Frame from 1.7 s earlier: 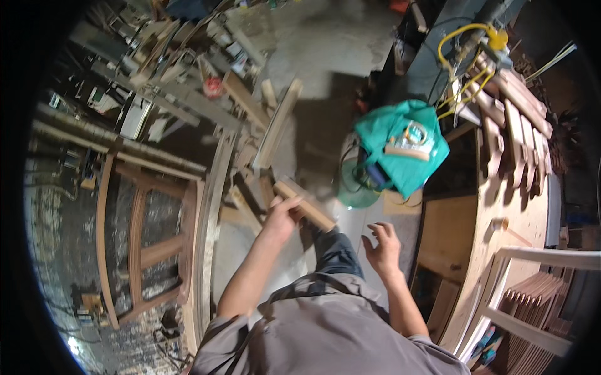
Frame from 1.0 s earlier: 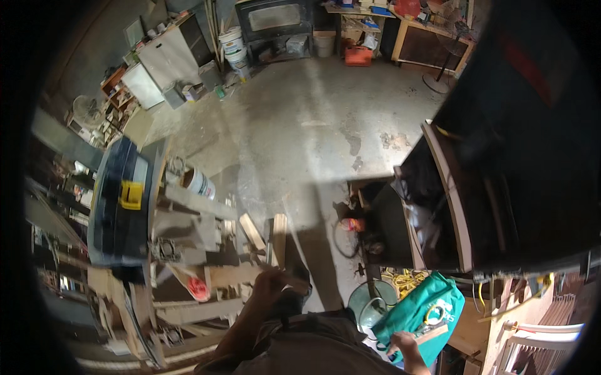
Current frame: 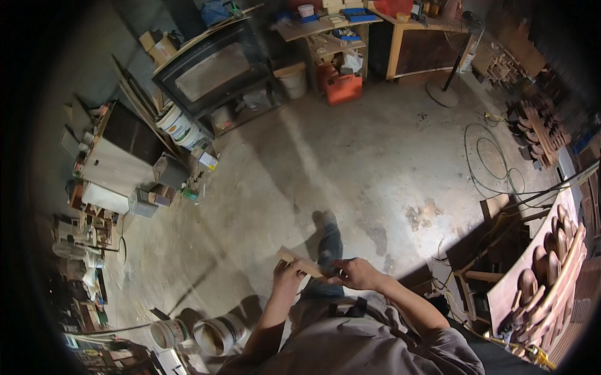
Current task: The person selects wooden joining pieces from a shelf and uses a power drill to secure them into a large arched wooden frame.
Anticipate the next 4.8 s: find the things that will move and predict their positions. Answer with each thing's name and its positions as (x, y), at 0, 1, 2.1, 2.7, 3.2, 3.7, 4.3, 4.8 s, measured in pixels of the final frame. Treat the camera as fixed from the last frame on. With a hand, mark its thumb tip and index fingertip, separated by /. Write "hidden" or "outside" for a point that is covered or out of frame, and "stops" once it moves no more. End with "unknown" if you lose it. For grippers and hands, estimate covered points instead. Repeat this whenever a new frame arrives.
grooved tan wooden piece: (304, 265) (308, 60) (292, 31) (289, 33) (290, 30) (286, 29) (297, 46) (331, 56)
wide pale rabbeted wooden piece: hidden hidden hidden hidden (324, 38) (332, 35) (352, 46) (356, 45)
left hand: (300, 261)/(297, 255) (309, 59)/(310, 64) (291, 23)/(286, 27) (288, 25)/(282, 26) (292, 24)/(285, 25) (288, 25)/(283, 25) (299, 45)/(294, 43) (332, 56)/(330, 55)
right hand: (334, 279)/(337, 264) (364, 85)/(364, 85) (334, 46)/(335, 43) (329, 40)/(328, 38) (322, 40)/(323, 38) (339, 37)/(338, 39) (366, 59)/(367, 55) (367, 59)/(369, 58)

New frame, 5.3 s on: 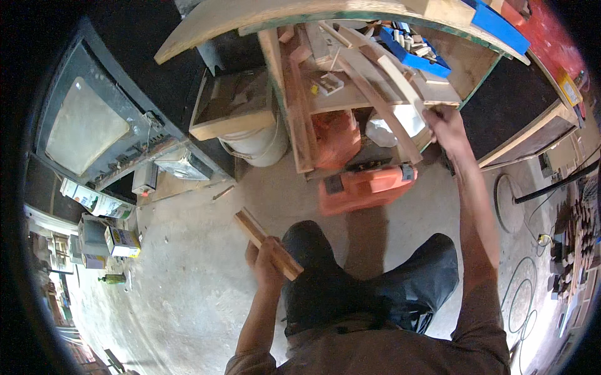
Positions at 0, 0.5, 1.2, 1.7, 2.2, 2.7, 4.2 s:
grooved tan wooden piece: (269, 244) (229, 256) (222, 302) (279, 216) (332, 66) hidden hidden
wide pale rabbeted wooden piece: (402, 84) (374, 73) stops
narrow grooved wooden piece marked with a number: hidden hidden (340, 35) (386, 69) (447, 105) (506, 126) hidden
left hand: (268, 238)/(269, 235) (227, 253)/(228, 254) (217, 293)/(221, 297) (280, 216)/(282, 211) (344, 70)/(344, 68) (525, 156)/(516, 152) unknown
right hand: (426, 111)/(427, 118) (383, 62)/(386, 63) (350, 19)/(350, 14) (424, 88)/(422, 77) (468, 145)/(473, 137) (522, 183)/(533, 171) unknown

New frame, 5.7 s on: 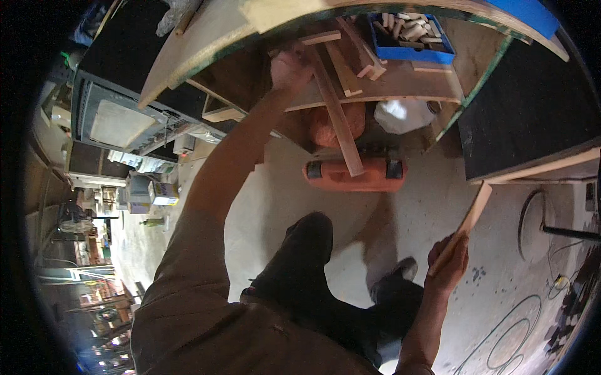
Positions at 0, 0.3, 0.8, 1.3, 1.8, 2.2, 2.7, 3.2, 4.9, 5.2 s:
grooved tan wooden piece: (308, 41) (303, 26) (372, 188) (376, 211) (391, 188) (395, 189) (392, 211) (396, 208) (261, 244) (252, 251)
narrow grooved wooden piece marked with a number: (462, 228) (466, 234) (417, 192) (435, 213) (417, 207) (412, 199) (409, 219) (416, 215) (268, 242) (259, 249)
left hand: (317, 57)/(305, 50) (298, 39)/(292, 29) (371, 186)/(376, 174) (367, 209)/(377, 206) (387, 208)/(393, 186) (392, 206)/(401, 182) (389, 213)/(397, 199) (393, 212)/(399, 198) (265, 235)/(264, 232) (260, 239)/(258, 234)
right hand: (468, 238)/(452, 240) (471, 245)/(455, 241) (431, 204)/(413, 196) (435, 230)/(425, 212) (428, 219)/(419, 205) (409, 213)/(414, 207) (406, 213)/(413, 206) (410, 214)/(417, 207) (317, 36)/(333, 27) (292, 24)/(296, 16)

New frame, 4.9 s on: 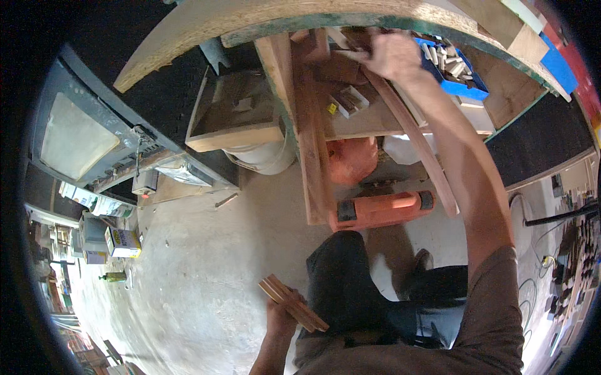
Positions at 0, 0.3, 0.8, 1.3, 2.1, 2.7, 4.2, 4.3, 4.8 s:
grooved tan wooden piece: (289, 306) (277, 316) (275, 305) (275, 297) (273, 297) (273, 300) (276, 297) (290, 298) (420, 128)
wide pale rabbeted wooden piece: (404, 91) (404, 91) (404, 91) (404, 91) (404, 91) (401, 96) (416, 97) stops
narrow grooved wooden piece marked with a number: (298, 302) (286, 312) (282, 302) (281, 294) (280, 294) (280, 297) (285, 295) (302, 298) (433, 133)
pale wooden piece with black writing: hidden hidden hidden (410, 75) (410, 75) (410, 75) (423, 92) (436, 102) (487, 141)
long reddish wooden strip: (415, 136) (415, 136) (415, 136) (383, 133) (375, 128) stops
left hand: (292, 295)/(288, 290) (284, 300)/(278, 294) (278, 295)/(272, 290) (274, 286)/(271, 281) (273, 285)/(270, 280) (274, 288)/(271, 283) (277, 288)/(278, 275) (294, 291)/(296, 270) (441, 121)/(438, 110)
right hand: (364, 53)/(380, 47) (325, 34)/(329, 26) (412, 43)/(416, 38) (371, 164)/(390, 130) (365, 107)/(358, 90) (407, 121)/(419, 113) (442, 108)/(447, 110) (456, 122)/(459, 124) (496, 179)/(494, 180)

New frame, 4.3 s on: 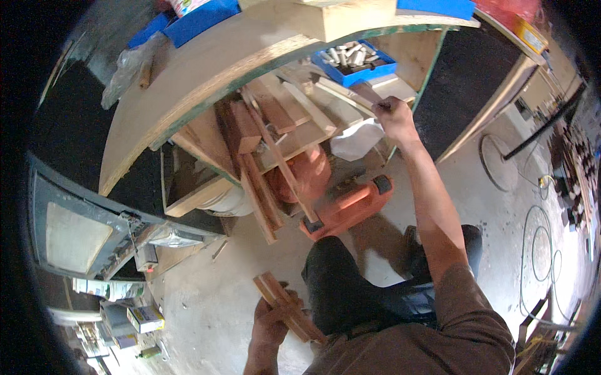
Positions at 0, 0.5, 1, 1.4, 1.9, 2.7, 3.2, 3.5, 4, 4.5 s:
grooved tan wooden piece: (285, 310) (330, 130) (289, 115) (294, 124) (370, 138) (494, 136) (455, 174) (385, 198) (332, 331) (320, 348)
wide pale rabbeted wooden piece: (308, 106) (308, 106) (308, 106) (308, 106) (308, 106) (308, 106) (308, 106) (308, 106) (308, 106) (343, 122)
narrow grooved wooden piece marked with a number: (295, 307) (344, 129) (298, 118) (303, 128) (380, 142) (501, 140) (465, 176) (396, 199) (345, 326) (335, 343)
pale wooden piece with black writing: (347, 97) (401, 108) (424, 132) (437, 163) (460, 161) (481, 175) (463, 161) (451, 222) hidden hidden
left hand: (285, 303)/(282, 286) (345, 116)/(342, 106) (298, 98)/(295, 100) (302, 99)/(296, 104) (384, 120)/(375, 121) (507, 130)/(484, 117) (458, 145)/(444, 137) (402, 175)/(384, 173) (343, 303)/(329, 303) (331, 323)/(318, 322)
right hand: (373, 105)/(378, 105) (430, 137)/(429, 139) (441, 162)/(438, 163) (447, 197)/(443, 193) (471, 206)/(479, 195) (493, 199)/(502, 180) (490, 201)/(494, 182) (451, 245)/(444, 249) (353, 105)/(362, 89) (366, 140)/(360, 148)

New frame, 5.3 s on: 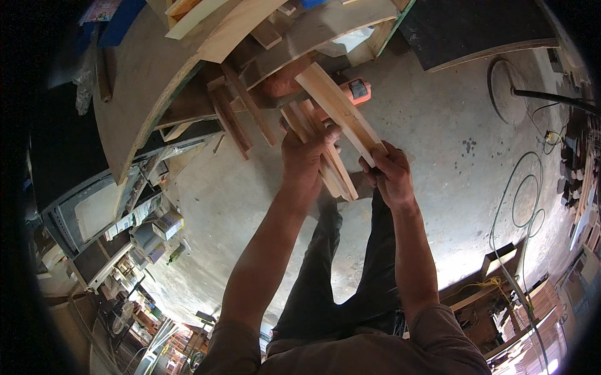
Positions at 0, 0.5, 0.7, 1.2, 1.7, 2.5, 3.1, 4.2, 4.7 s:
grooved tan wooden piece: (313, 153) (332, 164) (343, 153) (352, 143) (342, 155) (330, 168) (319, 174) (322, 170) (293, 120)
wide pale rabbeted wooden piece: (342, 112) (374, 131) (362, 122) (360, 134) (350, 151) (338, 163) (326, 167) (332, 166) (313, 109)
narrow grooved wooden piece marked with a number: (328, 150) (347, 164) (356, 151) (361, 152) (349, 160) (336, 171) (325, 177) (328, 174) (305, 117)
thin flat pale wooden slat: hidden hidden hidden hidden hidden hidden outside (365, 11) (405, 38)
left hand: (338, 130)/(325, 115) (360, 149)/(353, 137) (355, 132)/(353, 129) (360, 127)/(361, 120) (355, 150)/(356, 136) (343, 163)/(347, 152) (330, 167)/(331, 155) (333, 164)/(336, 152) (309, 99)/(312, 80)
right hand: (376, 150)/(366, 150) (367, 165)/(365, 153) (371, 149)/(377, 130) (385, 50)/(378, 34) (372, 13)/(371, 5) outside outside (396, 44)/(384, 43) (377, 61)/(368, 59)

